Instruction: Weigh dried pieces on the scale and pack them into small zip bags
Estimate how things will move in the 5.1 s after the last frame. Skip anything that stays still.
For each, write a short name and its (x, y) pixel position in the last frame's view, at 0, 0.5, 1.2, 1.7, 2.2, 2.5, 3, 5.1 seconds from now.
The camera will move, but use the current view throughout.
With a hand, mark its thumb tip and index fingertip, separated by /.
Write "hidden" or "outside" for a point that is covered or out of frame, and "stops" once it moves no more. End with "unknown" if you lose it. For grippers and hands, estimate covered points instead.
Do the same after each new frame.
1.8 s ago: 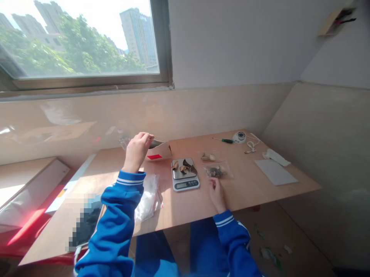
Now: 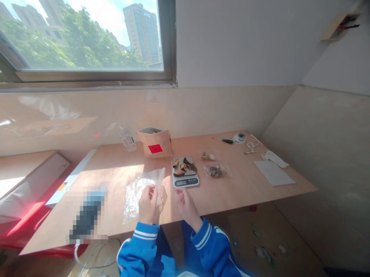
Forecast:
small clear zip bag: (152, 187) (162, 194) (167, 183) (165, 184) (165, 185) (166, 186) (164, 185) (165, 189)
left hand: (156, 189)/(156, 190) (149, 194)/(147, 200) (159, 180)/(157, 184) (158, 181)/(156, 185) unknown
right hand: (177, 195)/(175, 191) (176, 191)/(179, 202) (195, 165)/(197, 170) (184, 167)/(183, 164) (179, 170)/(179, 168) (182, 163)/(181, 162) (177, 169)/(176, 163) (177, 167)/(172, 163)

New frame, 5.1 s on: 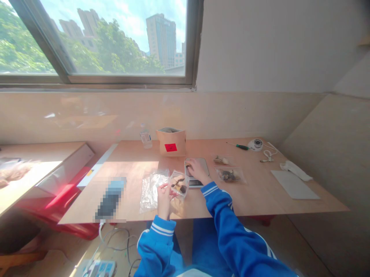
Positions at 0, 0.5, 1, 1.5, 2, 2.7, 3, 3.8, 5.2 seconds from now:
small clear zip bag: (179, 185) (180, 185) (178, 185) (188, 189) (199, 193) (222, 177) (199, 188) (211, 191) (202, 189)
dark and tan dried piece: (188, 165) (206, 150) hidden hidden hidden hidden hidden hidden hidden
right hand: (190, 167)/(186, 162) (205, 153)/(204, 149) (185, 188)/(188, 174) (194, 182)/(192, 181) (216, 180)/(208, 181) (244, 178)/(236, 179) (210, 179)/(204, 180) (232, 180)/(226, 182) (221, 187)/(218, 186)

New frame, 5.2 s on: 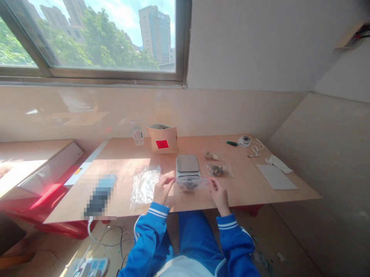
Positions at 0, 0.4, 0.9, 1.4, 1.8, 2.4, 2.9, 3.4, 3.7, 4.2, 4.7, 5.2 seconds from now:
small clear zip bag: (191, 184) (192, 186) (188, 184) (186, 185) (185, 186) stops
left hand: (174, 180)/(174, 180) (174, 180)/(174, 180) (178, 181)/(179, 181) (177, 183)/(178, 182) (175, 182)/(175, 182) (178, 183)/(177, 184) (182, 184)/(182, 185) (178, 182)/(179, 185) (178, 181)/(179, 184) (179, 180)/(179, 181) (185, 182)/(185, 183) (181, 182)/(183, 184)
right hand: (209, 181)/(207, 180) (209, 182)/(208, 182) (185, 182)/(184, 178) (182, 180)/(180, 184) (182, 179)/(182, 184) (188, 180)/(185, 185) (187, 181)/(183, 185) (190, 179)/(186, 185) (191, 179)/(187, 183) (190, 180)/(187, 183) (190, 177)/(188, 182) (190, 179)/(189, 185)

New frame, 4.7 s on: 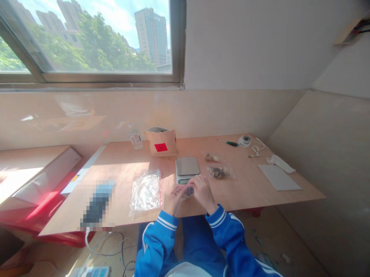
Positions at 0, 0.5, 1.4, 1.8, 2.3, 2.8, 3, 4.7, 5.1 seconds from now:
small clear zip bag: (187, 191) (186, 194) (185, 194) (184, 194) (182, 196) (187, 198) (188, 199) (187, 194) (189, 195)
left hand: (186, 187)/(186, 187) (182, 187)/(183, 189) (183, 188)/(184, 190) (175, 187)/(181, 188) (167, 186)/(175, 189) (182, 190)/(185, 188) (180, 188)/(184, 188) unknown
right hand: (191, 181)/(189, 187) (192, 184)/(191, 190) (187, 184)/(185, 190) (189, 184)/(187, 189) (192, 184)/(192, 180) (192, 187)/(193, 188) (191, 189)/(191, 190) (204, 180)/(198, 185) (210, 179)/(199, 187)

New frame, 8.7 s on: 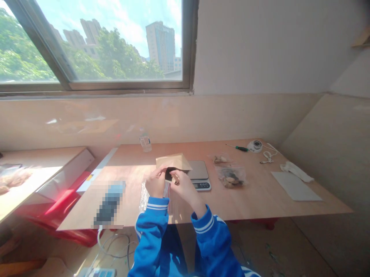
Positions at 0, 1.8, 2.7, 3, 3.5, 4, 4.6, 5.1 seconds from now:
pale dried piece: (176, 180) (196, 167) stops
dark dried piece: hidden hidden (203, 169) (204, 170) (204, 171) (212, 170) (204, 167) (211, 167)

